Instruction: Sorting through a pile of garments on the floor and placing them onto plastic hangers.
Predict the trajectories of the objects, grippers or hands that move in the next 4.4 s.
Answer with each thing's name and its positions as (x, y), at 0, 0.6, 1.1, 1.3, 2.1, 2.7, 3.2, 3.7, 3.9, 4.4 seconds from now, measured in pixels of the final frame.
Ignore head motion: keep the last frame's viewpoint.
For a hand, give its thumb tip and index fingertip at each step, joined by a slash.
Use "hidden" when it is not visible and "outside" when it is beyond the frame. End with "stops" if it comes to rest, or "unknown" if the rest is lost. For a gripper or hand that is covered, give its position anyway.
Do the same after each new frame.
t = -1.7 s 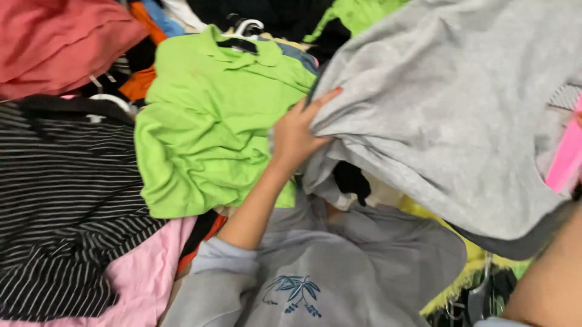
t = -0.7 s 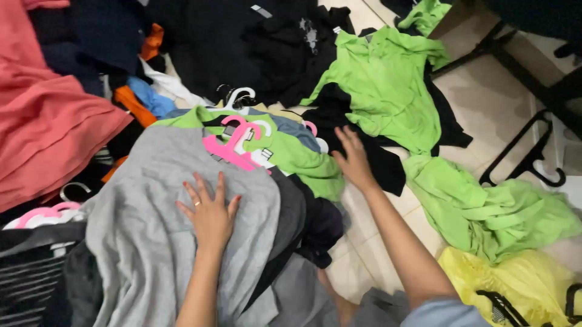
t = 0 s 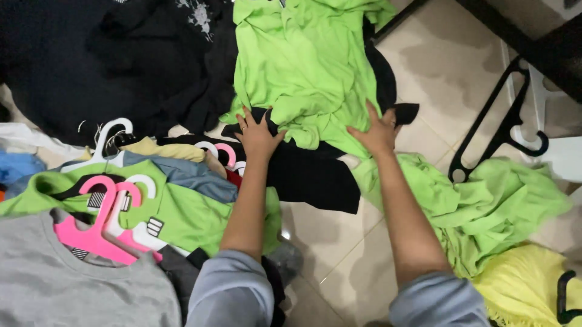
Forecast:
lime polo shirt with pocket: (473, 209) (473, 209) (551, 252) (533, 237) (424, 184) (425, 175) (425, 175) (425, 175) (425, 175) (371, 200)
small lime polo shirt: (305, 68) (380, 172) (543, 126) stops
plain black garment: (314, 177) (352, 237) (476, 278) stops
black top with silver print: (195, 45) (269, 119) (285, 101) stops
black all-plastic hanger: (500, 123) (500, 123) (500, 123) (500, 123) (500, 123) (500, 123) (497, 107) (499, 157) (496, 168) (516, 205)
left hand: (285, 135)/(270, 108) (359, 238)/(350, 207) (387, 249)/(387, 210) (382, 247)/(385, 209) (356, 191)/(356, 171) (392, 200)/(395, 180) (387, 206)/(394, 186) (381, 215)/(386, 199) (364, 196)/(364, 186) (329, 138)/(316, 125)
right hand: (349, 127)/(371, 100) (408, 233)/(421, 215) (499, 257)/(549, 251) (497, 250)/(512, 250) (454, 175)/(465, 150) (377, 241)/(375, 225) (476, 156)/(482, 146) (491, 199)/(512, 202) (504, 209)/(511, 203) (528, 278)/(532, 262)

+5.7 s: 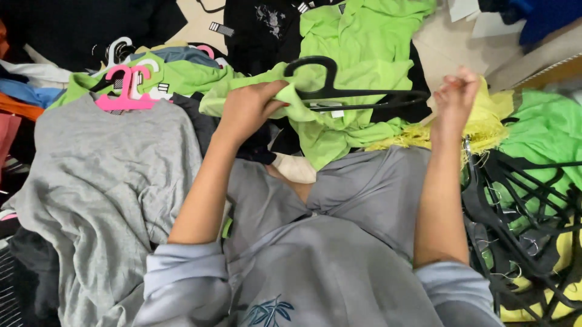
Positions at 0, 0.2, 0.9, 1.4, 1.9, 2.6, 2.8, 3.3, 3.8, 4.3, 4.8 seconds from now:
lime polo shirt with pocket: (314, 114) (311, 110) (320, 105) (301, 105) (186, 152) (147, 139) (135, 138) (114, 131) (90, 180) (124, 148) (124, 148)
black all-plastic hanger: (327, 94) (326, 93) (318, 90) (304, 83) (130, 110) (60, 83) (43, 82) (43, 82) (28, 109) (70, 92) (70, 92)
left hand: (285, 102)/(288, 87) (276, 106)/(282, 91) (268, 99)/(276, 88) (274, 101)/(271, 90) (73, 158)/(63, 137) (99, 131)/(81, 123) (86, 126)/(74, 119) (50, 157)/(50, 150) outside (92, 136)/(75, 122) (198, 111)/(203, 84)
right hand: (434, 90)/(444, 74) (342, 114)/(352, 91) (362, 111)/(363, 92) (370, 88)/(367, 75) (267, 63)/(242, 46) (144, 92)/(128, 67) (170, 118)/(154, 93) (193, 178)/(162, 166) (97, 256)/(77, 268) (153, 157)/(133, 140) (305, 124)/(301, 102)

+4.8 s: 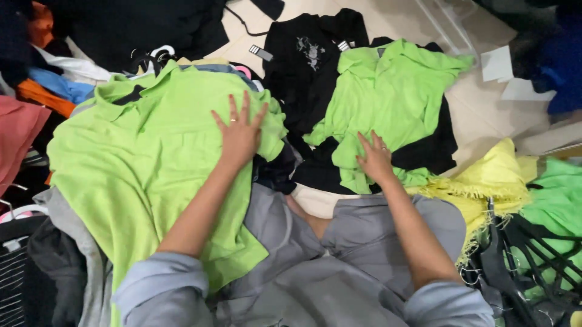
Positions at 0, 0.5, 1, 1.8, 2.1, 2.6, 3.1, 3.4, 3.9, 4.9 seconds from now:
small lime polo shirt: (391, 100) (391, 100) (384, 106) (369, 151) (363, 152) (358, 154) (353, 153) (352, 152) (349, 154) (347, 149)
left hand: (256, 132)/(267, 107) (360, 157)/(362, 140) (360, 136)/(364, 134) (362, 164)/(368, 161) (369, 145)/(371, 143) (370, 145)/(369, 144) (369, 140)/(370, 139) (367, 140)/(367, 139) (367, 142)/(365, 139) (363, 142)/(359, 139)
right hand: (356, 158)/(356, 135) (367, 167)/(370, 142) (401, 150)/(404, 136) (377, 155)/(375, 147) (371, 146)/(375, 150) (381, 150)/(382, 148) (378, 143)/(375, 144) (373, 145)/(371, 144) (366, 148)/(368, 144) (370, 143)/(371, 138)

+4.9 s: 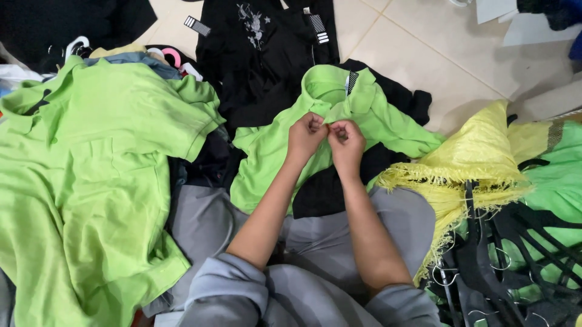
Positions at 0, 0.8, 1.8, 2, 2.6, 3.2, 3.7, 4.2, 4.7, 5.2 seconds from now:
small lime polo shirt: (318, 132) (335, 125) stops
black hanger with metal hook: hidden hidden hidden hidden (541, 308) (542, 315) outside outside outside outside
left hand: (326, 129)/(322, 126) (332, 146)/(327, 120) (317, 140)/(307, 119) (356, 144)/(351, 119) (468, 257)/(484, 240) (463, 256)/(477, 240) (467, 257)/(482, 238) (487, 247)/(507, 226) (528, 270)/(552, 250) (532, 263)/(538, 228)
right hand: (331, 133)/(331, 128) (342, 124)/(351, 109) (347, 133)/(354, 109) (381, 143)/(392, 119) (505, 282)/(530, 260) (520, 324)/(539, 301) outside outside outside outside

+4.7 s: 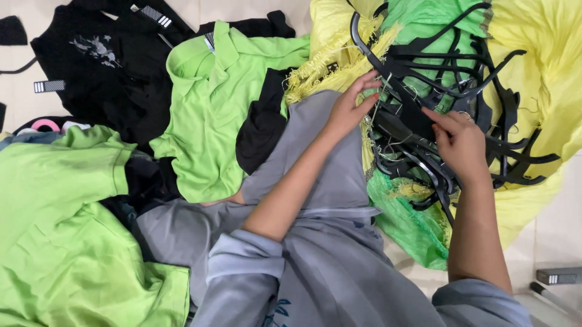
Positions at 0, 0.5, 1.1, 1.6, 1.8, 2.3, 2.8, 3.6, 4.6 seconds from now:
black hanger with metal hook: (418, 114) (419, 112) (418, 112) (421, 127) (421, 137) (434, 140) (426, 131) (425, 125) (428, 126)
left hand: (376, 99)/(375, 73) (373, 92)/(354, 65) (389, 103)/(386, 81) (372, 91)/(373, 92) (360, 85)/(364, 82) (335, 84)/(323, 61) (391, 167)/(389, 153) (381, 154)/(372, 126) (382, 155)/(375, 140)
right hand: (439, 130)/(426, 111) (439, 128)/(426, 109) (441, 126)/(428, 106) (444, 136)/(429, 118) (444, 144)/(429, 129) (456, 147)/(444, 131) (442, 144)/(436, 126) (429, 149)/(432, 125) (424, 139)/(436, 119)

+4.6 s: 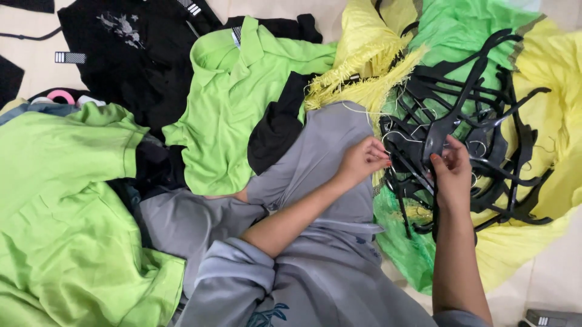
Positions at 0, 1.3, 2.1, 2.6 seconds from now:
small lime polo shirt: (227, 100) (205, 85) (200, 113) (204, 110)
black hanger with metal hook: (438, 141) (275, 21) (211, 28) (192, 41)
left hand: (389, 164)/(384, 148) (198, 44)/(198, 43) (191, 64)/(187, 51) (168, 73)/(163, 66)
right hand: (432, 154)/(447, 136) (277, 28)/(279, 20) (285, 48)/(289, 38) (219, 71)/(236, 83)

